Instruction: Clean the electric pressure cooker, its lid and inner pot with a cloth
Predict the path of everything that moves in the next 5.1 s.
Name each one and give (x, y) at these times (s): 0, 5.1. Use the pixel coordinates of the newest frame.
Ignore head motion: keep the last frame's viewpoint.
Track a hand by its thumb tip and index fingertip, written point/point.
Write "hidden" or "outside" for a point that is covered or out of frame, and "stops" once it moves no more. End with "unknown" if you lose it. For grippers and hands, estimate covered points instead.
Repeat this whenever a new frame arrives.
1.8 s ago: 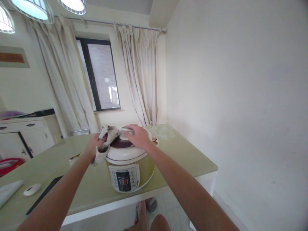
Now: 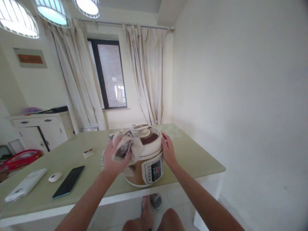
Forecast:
patterned beige cloth: (126, 149) (124, 177)
left hand: (132, 151)/(131, 140) (130, 170)/(132, 164)
right hand: (162, 138)/(162, 132) (133, 129)/(135, 125)

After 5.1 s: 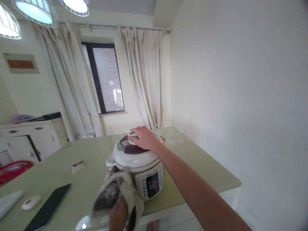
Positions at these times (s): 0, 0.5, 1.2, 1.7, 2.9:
patterned beige cloth: (118, 198) (117, 149) (144, 135) (152, 135) hidden
left hand: (126, 188)/(128, 179) (119, 142)/(121, 136) (142, 129)/(143, 115) (124, 137)/(127, 138) (122, 138)/(126, 141)
right hand: (128, 138)/(130, 132) (131, 131)/(129, 131) (140, 138)/(143, 112) (150, 129)/(148, 125) unknown

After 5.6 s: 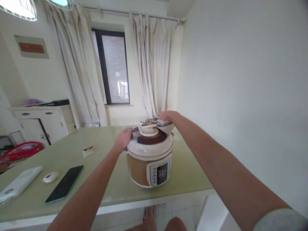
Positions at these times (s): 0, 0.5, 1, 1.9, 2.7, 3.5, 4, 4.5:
patterned beige cloth: (164, 124) (167, 134) (165, 133) (161, 124) (165, 126) (169, 131) (160, 121) (163, 123)
right hand: (159, 122)/(155, 120) (161, 129)/(161, 128) (162, 128)/(162, 126) (158, 122)/(157, 124) (159, 125)/(158, 124) (166, 133)/(163, 130) (158, 123)/(157, 124) (161, 126)/(160, 126)

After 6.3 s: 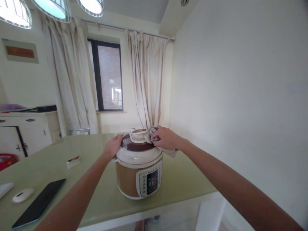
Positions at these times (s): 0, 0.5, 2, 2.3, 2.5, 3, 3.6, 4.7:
patterned beige cloth: (158, 139) (150, 127) (153, 126) (164, 149) (161, 138) (159, 134) (155, 133) (151, 130)
right hand: (153, 142)/(150, 141) (148, 129)/(146, 129) (147, 127)/(151, 130) (161, 154)/(161, 154) (160, 144)/(158, 137) (154, 129)/(155, 131) (148, 133)/(147, 131) (148, 130)/(146, 127)

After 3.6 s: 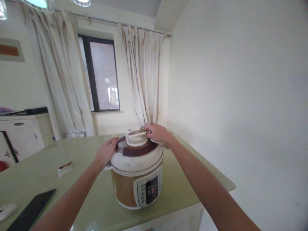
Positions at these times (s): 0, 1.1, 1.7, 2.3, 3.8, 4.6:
patterned beige cloth: (153, 133) (150, 130) (163, 141) (150, 129) (165, 144) (158, 142)
right hand: (146, 134)/(145, 132) (146, 130)/(143, 128) (152, 138)/(151, 136) (146, 130)/(146, 128) (154, 142)/(154, 140) (150, 140)/(151, 137)

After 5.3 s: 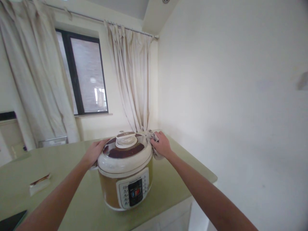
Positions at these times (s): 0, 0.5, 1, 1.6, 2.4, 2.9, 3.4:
patterned beige cloth: (154, 144) (159, 174) (152, 158) (144, 138) (120, 135) (153, 140) (115, 157)
left hand: (109, 140)/(113, 143) (109, 140)/(113, 143) (108, 140)/(113, 142) (108, 140)/(113, 142) (106, 141)/(110, 148) (108, 140)/(113, 145) (109, 147)/(110, 146)
right hand: (152, 140)/(152, 139) (151, 156)/(151, 158) unknown

